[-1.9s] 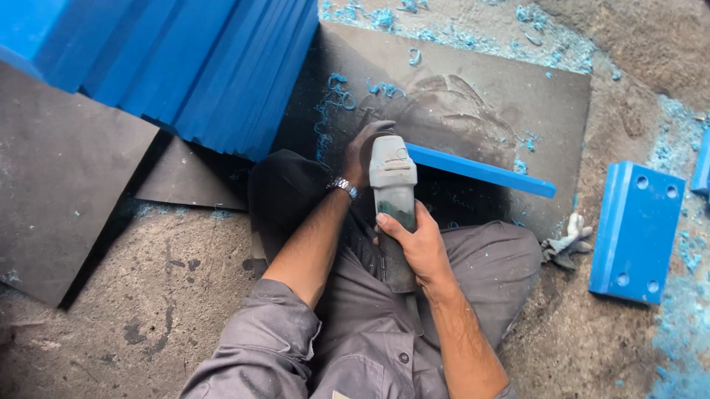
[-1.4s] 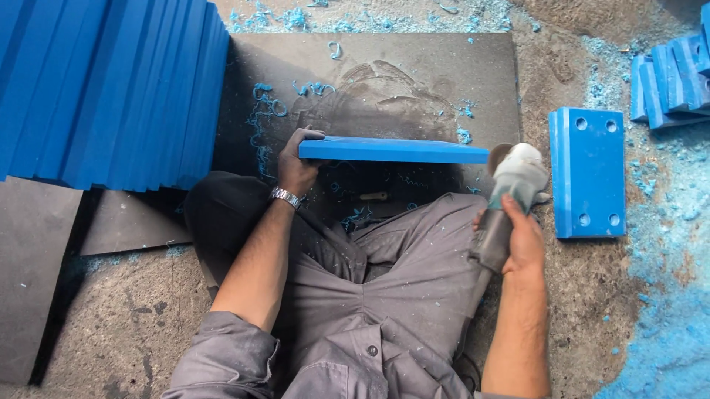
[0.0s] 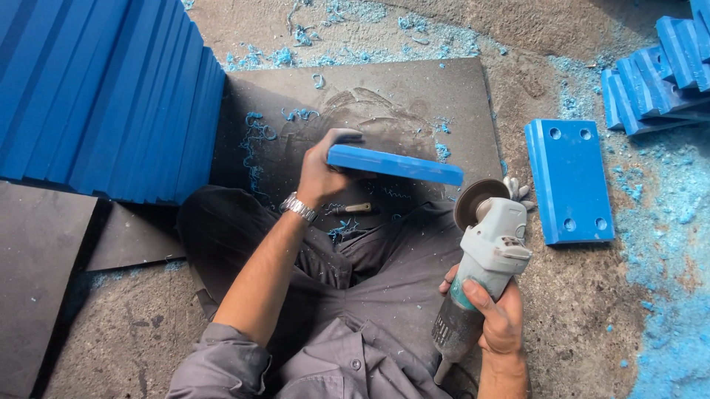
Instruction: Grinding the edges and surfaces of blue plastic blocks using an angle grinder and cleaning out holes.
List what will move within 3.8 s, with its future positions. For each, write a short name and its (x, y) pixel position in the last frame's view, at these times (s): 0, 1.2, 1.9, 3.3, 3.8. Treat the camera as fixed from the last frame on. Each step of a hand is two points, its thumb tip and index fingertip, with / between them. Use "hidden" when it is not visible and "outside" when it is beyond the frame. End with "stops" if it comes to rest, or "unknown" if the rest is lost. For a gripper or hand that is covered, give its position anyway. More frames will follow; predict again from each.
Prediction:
angle grinder: (479, 277) (545, 304) (513, 272) (454, 258) (499, 275)
blue plastic block with four holes: (394, 165) (410, 180) (370, 149) (361, 148) (402, 154)
left hand: (370, 172)/(358, 135) (377, 192)/(377, 168) (407, 159)/(412, 139) (332, 157)/(336, 130) (418, 164)/(431, 141)
right hand: (469, 286)/(462, 260) (545, 296)/(538, 282) (504, 272)/(500, 262) (446, 266)/(443, 252) (490, 283)/(486, 258)

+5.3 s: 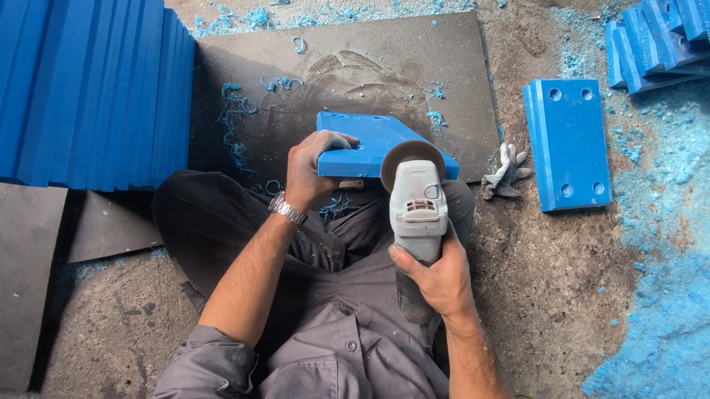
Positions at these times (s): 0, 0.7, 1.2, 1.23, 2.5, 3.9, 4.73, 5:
angle grinder: (418, 227) (439, 233) (366, 228) (367, 227) (365, 252) (522, 266) (528, 261) (527, 258)
blue plastic block with four holes: (379, 145) (376, 144) (386, 142) (385, 140) (388, 145) (324, 119) (340, 134) (346, 132)
left hand: (357, 167)/(348, 148) (354, 163)/(349, 147) (363, 170)/(350, 152) (362, 170)/(348, 152) (371, 176)/(357, 158) (301, 141)/(261, 130) (304, 149)/(261, 122) (305, 149)/(266, 119)
right hand: (393, 250)/(413, 219) (419, 251)/(427, 232) (353, 254)/(377, 214) (359, 254)/(381, 216) (366, 278)/(373, 246) (489, 286)/(528, 271) (498, 291)/(531, 267) (497, 277)/(532, 268)

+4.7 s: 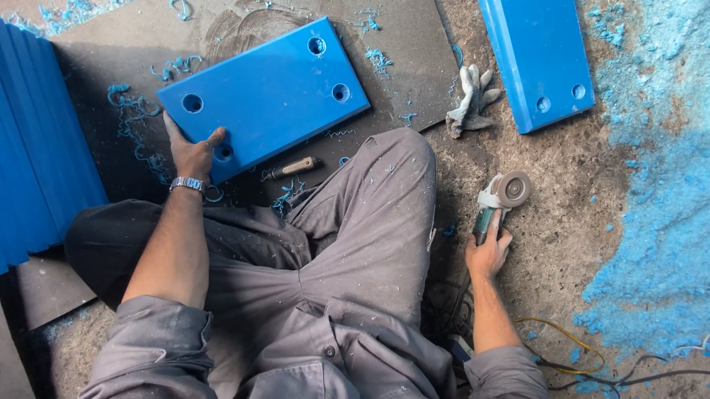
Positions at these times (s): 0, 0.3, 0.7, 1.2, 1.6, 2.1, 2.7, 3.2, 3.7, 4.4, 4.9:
angle grinder: (495, 208) (494, 210) (474, 240) stops
blue plastic block with four holes: (264, 102) (267, 99) (284, 106) (266, 106) stops
wooden-handled deburring tool: (293, 168) (293, 168) (278, 178) (269, 143) (256, 127) (258, 114) (262, 98) (242, 82) (277, 71) (329, 54) (351, 53)
left hand: (224, 132)/(161, 109) (224, 132)/(164, 105) (227, 135)/(186, 109) (250, 172)/(198, 121) (249, 171)/(196, 121) (237, 160)/(205, 121) (254, 168)/(197, 120) (251, 172)/(199, 120) (251, 175)/(201, 122) (270, 176)/(252, 120) (291, 174)/(286, 120)
right hand: (469, 239)/(500, 211) (465, 230)/(499, 215) (284, 195)/(276, 178) (252, 156)/(246, 142) (236, 133)/(243, 129) (236, 158)/(238, 154) (235, 110)/(242, 97) (219, 86)/(231, 78) (215, 116)/(219, 101) (305, 60)/(320, 46) (338, 61)/(344, 51)

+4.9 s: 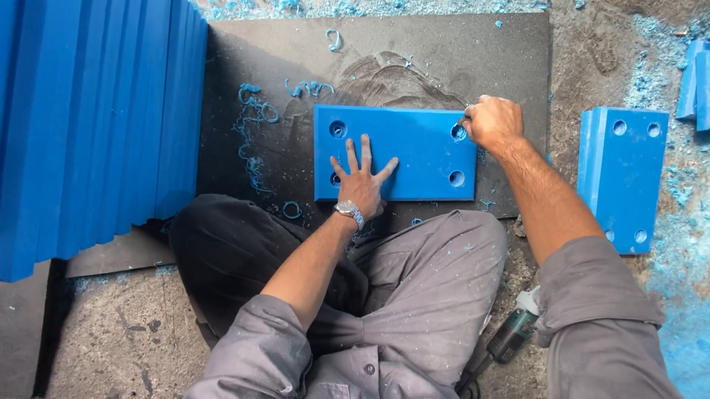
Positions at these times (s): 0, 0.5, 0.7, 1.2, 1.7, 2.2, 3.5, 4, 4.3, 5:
blue plastic block with four holes: (395, 153) (395, 153) (395, 153) (395, 153) (395, 153) (395, 153) (414, 151) (412, 213) (424, 318) outside
wooden-handled deburring tool: (467, 116) (478, 130) (482, 136) (493, 150) (480, 169) hidden (501, 162) outside outside hidden
left hand: (380, 209)/(398, 161) (381, 207)/(397, 159) (381, 207)/(397, 160) (382, 210)/(398, 160) (382, 208)/(398, 158) (382, 206)/(398, 157) (334, 154)/(319, 151) (360, 180)/(362, 158) (358, 169)/(344, 148) outside
right hand: (463, 125)/(470, 118) (458, 140)/(472, 141) (454, 126)/(465, 117) (482, 150)/(493, 144) (472, 171)/(482, 167) (455, 166)/(465, 161) (483, 174)/(515, 168) (447, 328)/(503, 320) (505, 358)/(577, 357) (221, 160)/(235, 78)

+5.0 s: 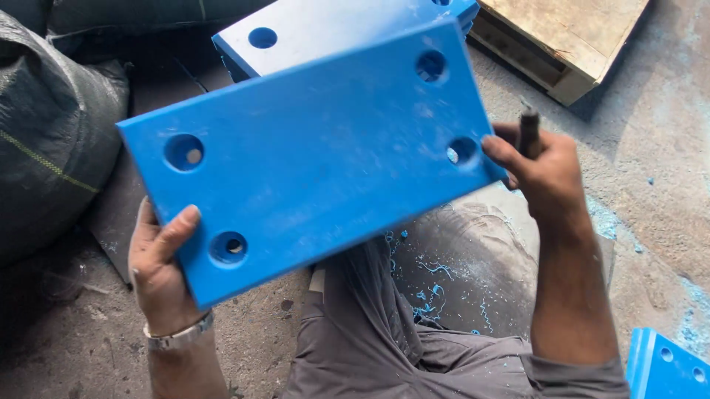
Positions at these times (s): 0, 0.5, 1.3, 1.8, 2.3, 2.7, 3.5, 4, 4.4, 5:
blue plastic block with four holes: (316, 161) (284, 69) (318, 19) (316, 23) hidden hidden hidden hidden hidden hidden
wooden-handled deburring tool: (529, 135) (443, 173) (430, 276) (438, 287) (521, 333) (522, 372) outside hidden hidden hidden
blue plastic block with four holes: (674, 371) (674, 371) (674, 371) (674, 371) (674, 371) (674, 371) outside outside (629, 319) (484, 273)
left hand: (189, 216)/(181, 186) (189, 107)/(185, 106) (309, 92)/(270, 67) (306, 103)/(278, 76) (439, 254)/(440, 242) (495, 366)/(495, 348) (460, 326)/(456, 313) (461, 332)/(457, 320) (454, 319)/(449, 307) (463, 311)/(498, 294)
right hand: (487, 146)/(486, 135) (418, 179)/(417, 170) (413, 279)/(412, 278) (419, 287)/(417, 288) (494, 323)/(490, 319) outside outside outside (629, 391)/(649, 372) (515, 332)/(511, 297)

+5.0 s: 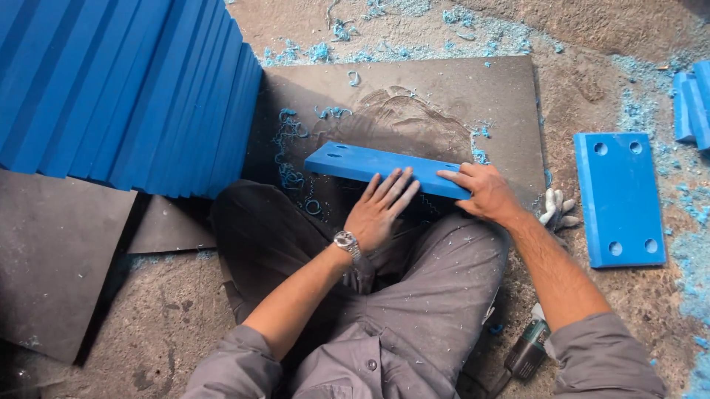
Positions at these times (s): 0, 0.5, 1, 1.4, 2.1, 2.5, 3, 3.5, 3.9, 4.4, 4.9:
angle grinder: (531, 344) (531, 344) (533, 317) (533, 301) (514, 230) (514, 217) (423, 204) (489, 211) (366, 201) (363, 204) (381, 214)
blue plastic block with four holes: (390, 170) (403, 157) (402, 155) (399, 153) (398, 163) (397, 162) (395, 162) (387, 160) (394, 162) (390, 160) (384, 164)
left hand: (398, 213)/(419, 180) (332, 150)/(339, 128) (335, 156)/(319, 138) (335, 165)/(320, 145) (341, 169)/(324, 150) (342, 173)/(326, 153) (340, 171)/(326, 153) stops
right hand: (458, 204)/(439, 174) (499, 257)/(512, 248) (498, 324)/(536, 344) (522, 302)/(528, 307) (498, 239)/(503, 227) (494, 225)/(507, 216) (404, 227)/(427, 200) (467, 222)/(485, 211) (356, 225)/(377, 193) (351, 227)/(373, 197) (366, 229)/(386, 209)

